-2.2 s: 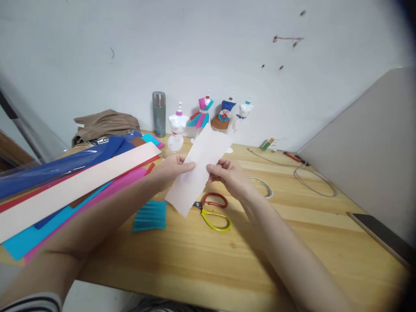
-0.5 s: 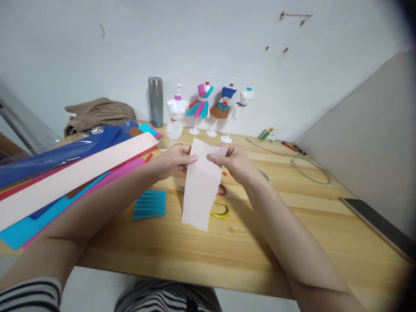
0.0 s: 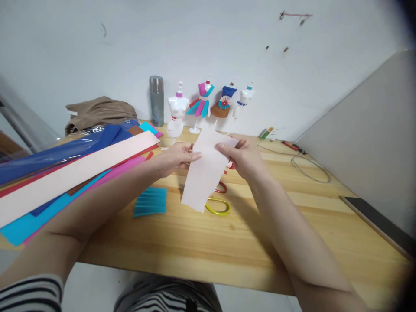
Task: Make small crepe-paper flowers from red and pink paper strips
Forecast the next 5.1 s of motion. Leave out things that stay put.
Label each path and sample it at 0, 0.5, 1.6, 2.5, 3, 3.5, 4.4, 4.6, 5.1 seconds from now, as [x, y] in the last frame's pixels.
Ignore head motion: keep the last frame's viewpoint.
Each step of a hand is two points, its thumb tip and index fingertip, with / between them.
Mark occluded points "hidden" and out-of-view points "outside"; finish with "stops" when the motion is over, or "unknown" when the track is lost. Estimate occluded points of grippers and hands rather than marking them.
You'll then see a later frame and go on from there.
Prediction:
pale pink crepe paper piece: [207, 169] [183, 173] [189, 197] [190, 193] [189, 189] [200, 196] [193, 188] [188, 183] [199, 194]
scissors with red and yellow handles: [216, 198] [216, 198] [242, 200] [243, 196] [243, 196] [244, 200] [252, 187] [255, 182] [232, 199]
pleated teal paper piece: [151, 202] [151, 202] [146, 193] [150, 187] [141, 189] [131, 192] stops
left hand: [206, 158]/[201, 159] [189, 163]/[182, 165] [179, 197]/[174, 205] [175, 194]/[176, 196] [152, 184]/[156, 189] [176, 197]/[164, 202] [172, 186]/[176, 175] [166, 183]/[176, 163] [185, 208]/[194, 198]
right hand: [215, 145]/[221, 150] [218, 159]/[221, 156] [243, 198]/[248, 201] [217, 203]/[221, 209] [222, 202]/[225, 203] [246, 194]/[246, 199] unknown

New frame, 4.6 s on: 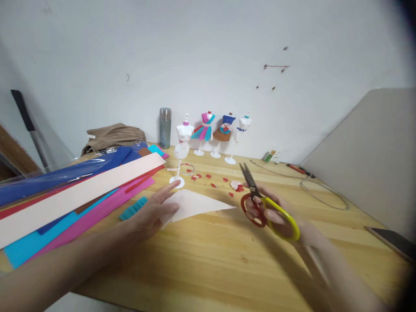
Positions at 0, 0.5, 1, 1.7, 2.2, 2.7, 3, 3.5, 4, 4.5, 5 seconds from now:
pale pink crepe paper piece: [195, 205] [207, 216] [198, 245] [187, 220] [190, 237] [189, 238] [189, 241] [190, 244] [187, 222] [196, 232] [202, 209]
scissors with red and yellow handles: [263, 205] [241, 222] [229, 234] [238, 236] [236, 243] [236, 242] [236, 241] [239, 240] [233, 229] [232, 222] [232, 222]
left hand: [173, 204]/[183, 183] [193, 231]/[201, 221] [198, 232]/[198, 222] [181, 214]/[189, 191] [184, 224]/[199, 200] [183, 226]/[198, 200] [184, 231]/[199, 201] [181, 229]/[197, 199] [181, 214]/[185, 184] [186, 214]/[188, 190] [192, 225]/[190, 224]
right hand: [257, 211]/[242, 191] [225, 213]/[223, 218] [209, 236]/[215, 228] [226, 250]/[214, 224] [224, 259]/[214, 245] [224, 256]/[224, 253] [225, 256]/[225, 253] [226, 253]/[221, 244] [239, 233]/[224, 215] [208, 241]/[203, 243] [210, 221]/[210, 229]

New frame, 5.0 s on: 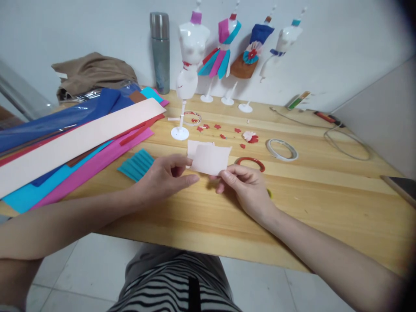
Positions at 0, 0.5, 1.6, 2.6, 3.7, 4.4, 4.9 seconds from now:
pale pink crepe paper piece: [209, 159] [205, 160] [201, 164] [202, 173] [202, 171] [203, 179] [204, 178]
left hand: [197, 177]/[194, 175] [197, 170]/[192, 176] [200, 169]/[190, 155] [203, 186]/[203, 167] [200, 181]/[201, 161] [195, 173]/[200, 156] [196, 177]/[195, 153]
right hand: [219, 172]/[217, 179] [213, 177]/[218, 181] [210, 182]/[219, 184] [206, 188]/[214, 176] [207, 183]/[214, 176] [216, 174]/[215, 168] [221, 171]/[224, 162]

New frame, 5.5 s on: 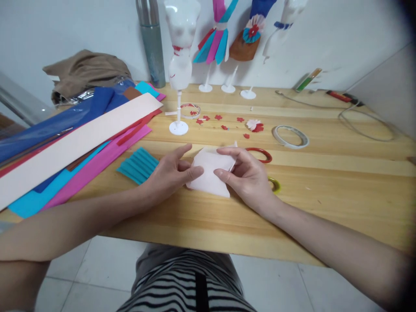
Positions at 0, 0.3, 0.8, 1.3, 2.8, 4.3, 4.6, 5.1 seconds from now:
pale pink crepe paper piece: [210, 172] [211, 173] [210, 167] [208, 166] [201, 179] [208, 169] stops
left hand: [206, 169]/[193, 146] [213, 187]/[207, 180] [212, 184]/[201, 193] [214, 180]/[202, 187] [208, 188]/[201, 188] [208, 179]/[198, 182] [207, 175]/[196, 181] [209, 170]/[194, 182]
right hand: [214, 170]/[218, 154] [216, 169]/[222, 153] [212, 183]/[217, 147] [208, 179]/[212, 150] [213, 183]/[209, 147] [210, 179]/[216, 140] [209, 183]/[213, 142] [211, 175]/[212, 150]

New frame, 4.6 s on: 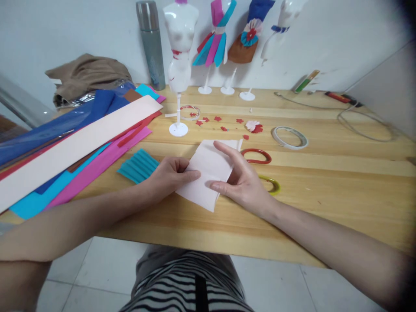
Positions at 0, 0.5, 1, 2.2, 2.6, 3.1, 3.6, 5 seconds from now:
pale pink crepe paper piece: [207, 173] [207, 172] [207, 169] [218, 160] [227, 178] [250, 154] [241, 149] [210, 145]
left hand: [206, 176]/[195, 182] [208, 171]/[194, 183] [210, 190]/[202, 181] [204, 169]/[195, 181] [211, 163]/[185, 163] [211, 150]/[200, 154] [210, 141]/[204, 146] [206, 136]/[202, 134]
right hand: [208, 183]/[212, 143] [210, 175]/[211, 151] [214, 170]/[215, 148] [246, 150]/[245, 122] [200, 161]/[191, 136] [225, 132]/[231, 136] [224, 117]/[236, 122] [220, 126]/[230, 131]

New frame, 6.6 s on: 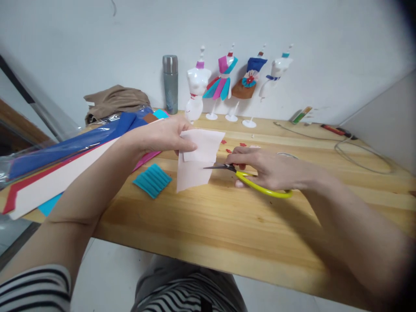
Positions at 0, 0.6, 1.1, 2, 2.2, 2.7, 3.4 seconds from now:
pale pink crepe paper piece: [197, 159] [200, 164] [199, 165] [202, 165] [204, 166] [206, 166] [205, 172]
scissors with red and yellow handles: [244, 175] [241, 176] [241, 177] [241, 178] [239, 179] [238, 178] [234, 181]
left hand: [194, 152]/[188, 152] [196, 158]/[195, 157] [196, 159]/[193, 159] [198, 160]/[193, 159] [201, 161]/[196, 161] [201, 161]/[195, 159] [204, 167]/[197, 164]
right hand: [231, 182]/[225, 172] [230, 188]/[238, 178] [230, 190]/[237, 182] [229, 192]/[230, 180] [228, 192]/[233, 181] [229, 193]/[240, 184] [229, 197]/[220, 194]

